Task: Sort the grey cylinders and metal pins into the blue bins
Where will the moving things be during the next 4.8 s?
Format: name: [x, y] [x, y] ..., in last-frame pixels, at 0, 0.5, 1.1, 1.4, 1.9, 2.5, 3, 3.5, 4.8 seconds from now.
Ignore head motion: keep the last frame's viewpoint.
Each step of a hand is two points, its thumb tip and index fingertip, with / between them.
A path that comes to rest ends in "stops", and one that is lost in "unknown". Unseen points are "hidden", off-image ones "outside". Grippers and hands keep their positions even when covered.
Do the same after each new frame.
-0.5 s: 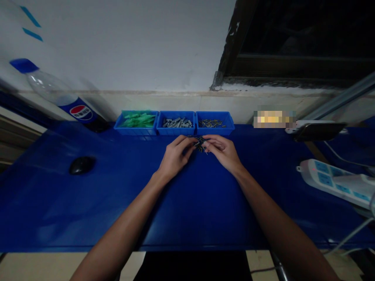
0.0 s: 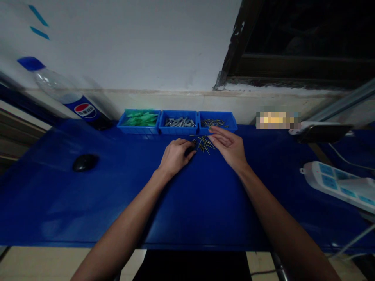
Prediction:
left hand: [194, 151]/[195, 148] [191, 147]/[197, 143] [198, 144]/[197, 139] [200, 146]/[197, 142] [199, 149]/[199, 141] [192, 150]/[191, 146] [188, 147]/[191, 142] [185, 152]/[195, 141] [185, 149]/[191, 150]
right hand: [208, 139]/[209, 129] [209, 141]/[209, 131] [205, 144]/[204, 137] [203, 148]/[203, 143] [206, 143]/[207, 139] [211, 140]/[212, 129] [211, 140]/[211, 131] [212, 139]/[211, 132] [213, 140]/[214, 128]

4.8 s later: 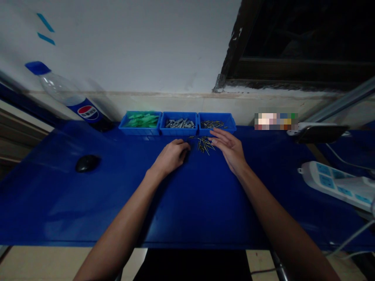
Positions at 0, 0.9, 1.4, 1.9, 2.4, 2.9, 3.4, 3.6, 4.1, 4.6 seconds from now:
left hand: [186, 150]/[192, 151] [201, 147]/[199, 146] [198, 146]/[198, 141] [185, 146]/[191, 146] [193, 146]/[197, 135] [198, 149]/[201, 138] [195, 149]/[199, 146] [194, 148]/[195, 148] [197, 147]/[197, 146] [196, 148]/[198, 140]
right hand: [213, 141]/[214, 129] [205, 147]/[204, 143] [206, 145]/[206, 139] [209, 142]/[210, 130] [207, 145]/[206, 136] [206, 143]/[206, 140] [211, 140]/[211, 132] [211, 140]/[211, 132] [207, 143]/[206, 139] [209, 138]/[210, 131]

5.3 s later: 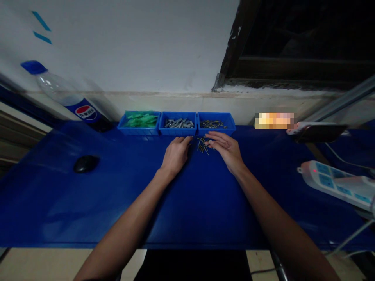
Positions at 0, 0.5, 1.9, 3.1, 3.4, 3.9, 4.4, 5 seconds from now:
left hand: [188, 145]/[193, 141] [200, 149]/[201, 139] [197, 142]/[202, 132] [198, 142]/[210, 143] [197, 143]/[206, 144] [195, 139]/[203, 138] [202, 139]/[205, 132] unknown
right hand: [209, 141]/[209, 133] [202, 149]/[201, 145] [210, 140]/[209, 135] [216, 143]/[211, 138] [216, 145]/[209, 140] [212, 147]/[208, 143] [206, 136]/[205, 135] [212, 135]/[208, 131]

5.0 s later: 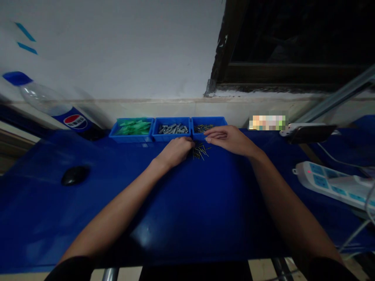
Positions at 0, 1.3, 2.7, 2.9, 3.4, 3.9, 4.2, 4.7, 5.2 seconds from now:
right hand: [206, 141]/[202, 136] [210, 133]/[209, 123] [205, 136]/[205, 132] [209, 133]/[210, 125] [208, 132]/[208, 130] [209, 133]/[207, 131] [205, 140]/[203, 138] [200, 149]/[198, 145] [203, 141]/[203, 138]

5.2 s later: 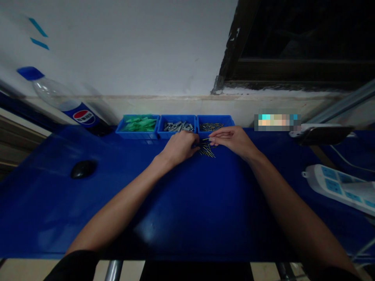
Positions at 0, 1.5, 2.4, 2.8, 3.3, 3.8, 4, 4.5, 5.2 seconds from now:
left hand: [197, 148]/[198, 145] [199, 141]/[203, 136] [198, 143]/[206, 139] [201, 145]/[204, 137] [200, 147]/[208, 147] [194, 145]/[199, 146] [194, 144]/[203, 141] [199, 138]/[207, 131] [201, 148]/[201, 139]
right hand: [209, 140]/[209, 137] [212, 135]/[212, 133] [215, 134]/[212, 132] [208, 144]/[206, 141] [218, 131]/[218, 125] [214, 133]/[214, 129] [213, 134]/[213, 131] [213, 134]/[212, 132] [212, 137]/[212, 134]

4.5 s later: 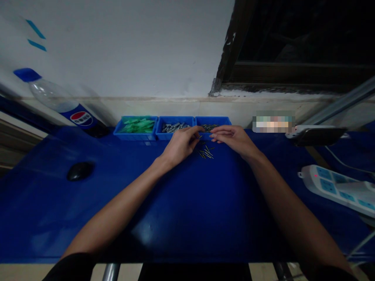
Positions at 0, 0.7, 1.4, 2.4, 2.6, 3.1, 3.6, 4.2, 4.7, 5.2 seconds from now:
left hand: [196, 139]/[205, 132] [199, 149]/[199, 140] [195, 150]/[198, 149] [197, 143]/[204, 141] [200, 141]/[204, 137] [201, 142]/[201, 135] [200, 152]/[212, 148] [193, 146]/[197, 148] [194, 145]/[198, 145] [203, 143]/[206, 136]
right hand: [211, 135]/[210, 133] [209, 138]/[209, 135] [213, 133]/[212, 131] [212, 135]/[211, 134] [214, 135]/[212, 134] [207, 140]/[205, 139] [216, 129]/[215, 125] [215, 130]/[213, 128] [215, 131]/[213, 129] [209, 142]/[206, 138]

